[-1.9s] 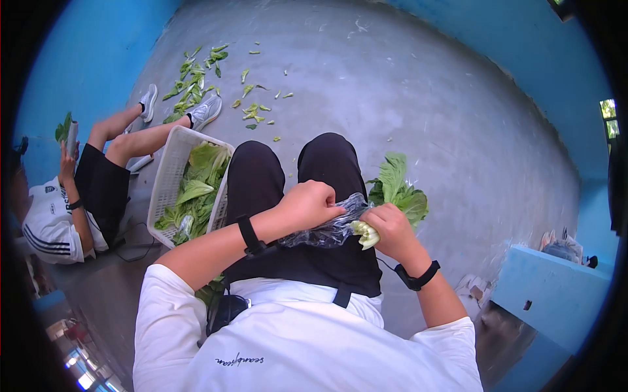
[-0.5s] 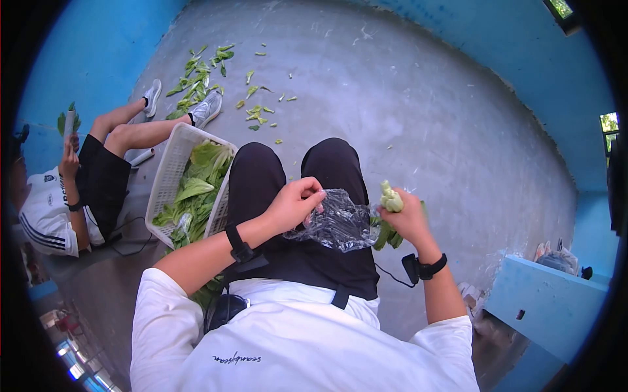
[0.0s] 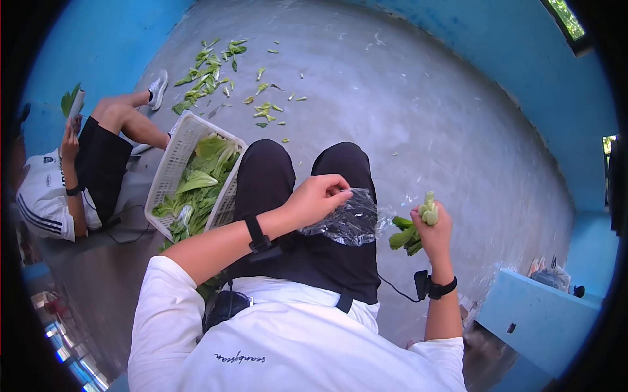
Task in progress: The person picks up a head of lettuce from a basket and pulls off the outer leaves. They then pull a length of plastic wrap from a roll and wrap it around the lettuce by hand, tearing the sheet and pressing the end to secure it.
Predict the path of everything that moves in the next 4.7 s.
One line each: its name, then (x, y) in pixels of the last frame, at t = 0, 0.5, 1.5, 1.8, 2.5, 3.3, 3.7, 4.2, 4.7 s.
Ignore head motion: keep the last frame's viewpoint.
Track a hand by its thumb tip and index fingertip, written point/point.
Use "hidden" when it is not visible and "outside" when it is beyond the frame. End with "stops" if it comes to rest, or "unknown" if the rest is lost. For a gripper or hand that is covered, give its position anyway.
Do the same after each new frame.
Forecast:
bunch of green lettuce with pale stems: (416, 225) (401, 226) (368, 210) (368, 210) (415, 248) (357, 229) stops
sheet of clear plastic wrap: (348, 218) (345, 205) (301, 224) (299, 233) (325, 231) (315, 239) (316, 240) (327, 234) (325, 232)
left hand: (349, 195)/(346, 191) (328, 212)/(321, 208) (297, 216)/(298, 222) (281, 220)/(276, 223) (295, 242)/(296, 234) (297, 242)/(300, 231) (297, 242)/(299, 216) (324, 223)/(321, 221) (316, 213)/(318, 209)
right hand: (412, 214)/(419, 212) (378, 241)/(383, 227) (342, 246)/(340, 238) (349, 249)/(347, 244) (388, 255)/(393, 242) (330, 207)/(340, 197) (333, 209)/(343, 199) stops

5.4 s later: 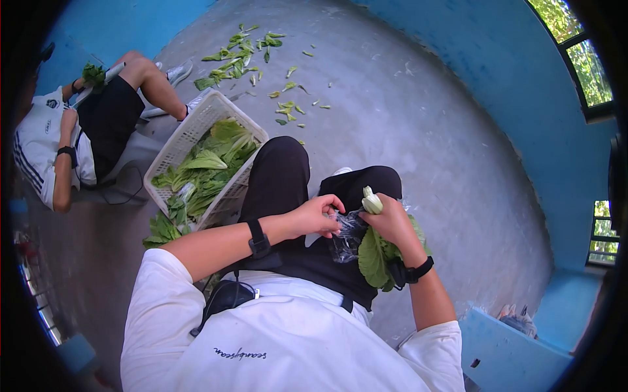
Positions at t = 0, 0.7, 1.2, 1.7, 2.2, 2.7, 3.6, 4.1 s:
bunch of green lettuce with pale stems: (381, 241) (390, 233) (392, 232) (387, 230) (389, 230) (390, 229) (409, 235) (375, 234)
sheet of clear plastic wrap: (348, 234) (351, 214) (354, 218) (351, 222) (345, 216) (344, 218) (363, 218) (347, 218)
left hand: (340, 226)/(342, 214) (335, 210)/(335, 201) (334, 220)/(335, 210) (354, 222)/(355, 212) (351, 208)/(342, 215) (344, 220)/(347, 225) (347, 224)/(354, 225) (349, 225)/(353, 226)
right hand: (363, 215)/(372, 208) (375, 211)/(383, 206) (381, 205)/(387, 199) (367, 201)/(374, 186) (369, 200)/(376, 185) (370, 200)/(381, 185) (407, 200)/(414, 187) (355, 205)/(362, 186)

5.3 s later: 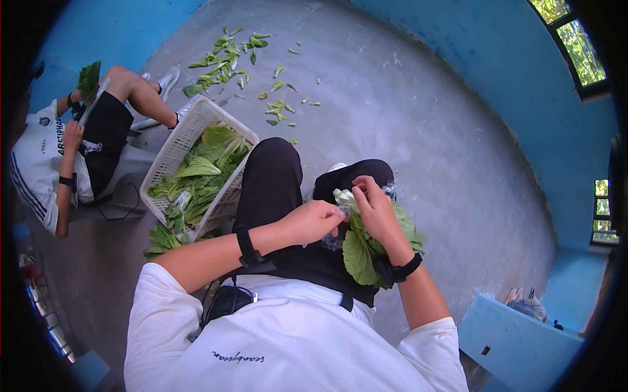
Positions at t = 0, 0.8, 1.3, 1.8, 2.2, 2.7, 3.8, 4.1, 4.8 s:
bunch of green lettuce with pale stems: (371, 235) (368, 237) (374, 239) (377, 235) (378, 237) (375, 243) (367, 248) stops
sheet of clear plastic wrap: (339, 225) (347, 213) (364, 207) (375, 200) (379, 199) (377, 225) (349, 234) (345, 233) (345, 241)
left hand: (340, 217)/(344, 223) (343, 213)/(347, 223) (361, 217)/(354, 215) (370, 217)/(362, 214) (370, 222)/(362, 218) (369, 233)/(365, 228) (348, 237)/(349, 219) (340, 234)/(353, 216) (350, 225)/(351, 221)
right hand: (353, 191)/(357, 185) (360, 206)/(366, 204) (363, 217)/(368, 212) (394, 193)/(399, 183) (394, 196)/(397, 196) (386, 229)/(383, 224) (358, 235)/(360, 235) (357, 237)/(360, 237) (351, 258)/(351, 252)

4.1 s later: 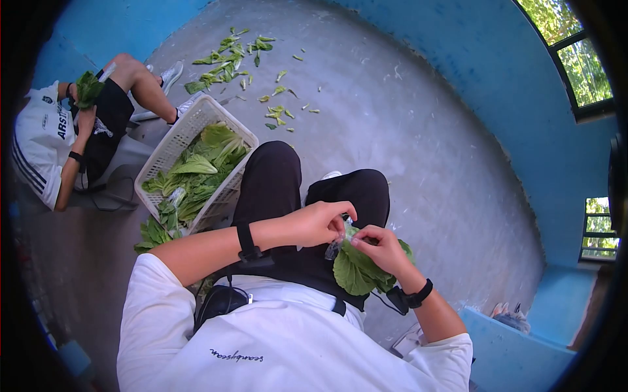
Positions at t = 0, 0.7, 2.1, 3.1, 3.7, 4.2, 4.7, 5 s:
sheet of clear plastic wrap: (343, 238) (342, 246) (349, 252) (355, 250) (352, 254) (349, 257) (349, 263) (349, 264)
left hand: (339, 238)/(352, 222) (347, 230)/(348, 227) (343, 247)/(345, 240) (344, 254)/(343, 248) (347, 249)/(346, 245) (350, 251)/(346, 244) (348, 255)/(341, 247) (349, 258)/(344, 251)
right hand: (355, 243)/(356, 242) (348, 262)/(348, 256) (352, 265)/(354, 259) (362, 256)/(365, 251) (352, 274)/(352, 268) (352, 278)/(350, 272) (360, 294)/(356, 284) (367, 288)/(371, 284)

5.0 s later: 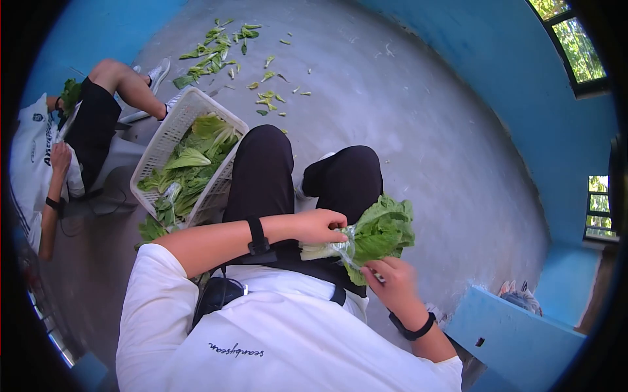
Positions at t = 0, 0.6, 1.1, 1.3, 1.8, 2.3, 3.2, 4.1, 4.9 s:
bunch of green lettuce with pale stems: (363, 241) (362, 247) (333, 225) (327, 202) (303, 205) (308, 204) (318, 207) stops
sheet of clear plastic wrap: (345, 247) (338, 258) (327, 215) (325, 194) (299, 187) (306, 196) (323, 187) (315, 176) (321, 184)
left hand: (345, 241)/(340, 234) (339, 248)/(339, 240) (325, 227)/(322, 188) (282, 204)/(260, 137) (308, 219)/(312, 176) (310, 228)/(316, 185) (283, 217)/(319, 173) (332, 207)/(320, 164) (334, 209)/(320, 167)
right hand: (366, 272)/(369, 268) (341, 257)/(345, 228) (325, 231)/(327, 215) (327, 202)/(320, 189) (309, 189)/(330, 160) (326, 190)/(331, 187) (328, 183)/(313, 164) (332, 186)/(347, 174) (335, 189)/(335, 187)

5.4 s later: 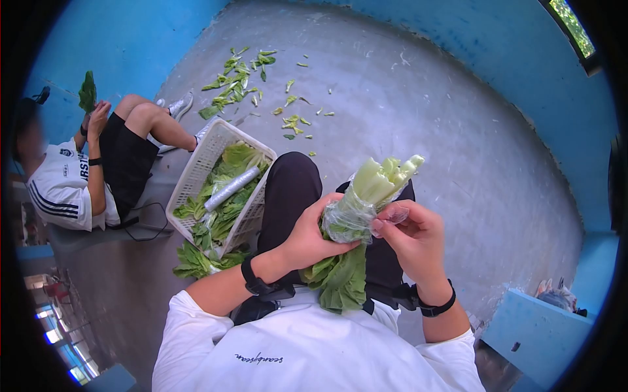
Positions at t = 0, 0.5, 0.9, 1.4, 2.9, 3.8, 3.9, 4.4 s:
bunch of green lettuce with pale stems: (348, 232) (352, 235) (354, 236) (350, 245) (339, 236) (341, 237) (340, 238) (344, 233)
left hand: (359, 243)/(354, 206) (358, 252)/(357, 207) (356, 256)/(356, 208) (311, 207)/(363, 221) (357, 236)/(360, 211) (358, 236)/(361, 208) (356, 237)/(360, 209) (343, 221)/(360, 197)
right hand: (376, 222)/(380, 218) (387, 229)/(393, 225) (378, 223)/(387, 201) (371, 222)/(364, 210) (374, 213)/(380, 207) (366, 228)/(371, 220) (365, 230)/(369, 223) (363, 212)/(372, 205)

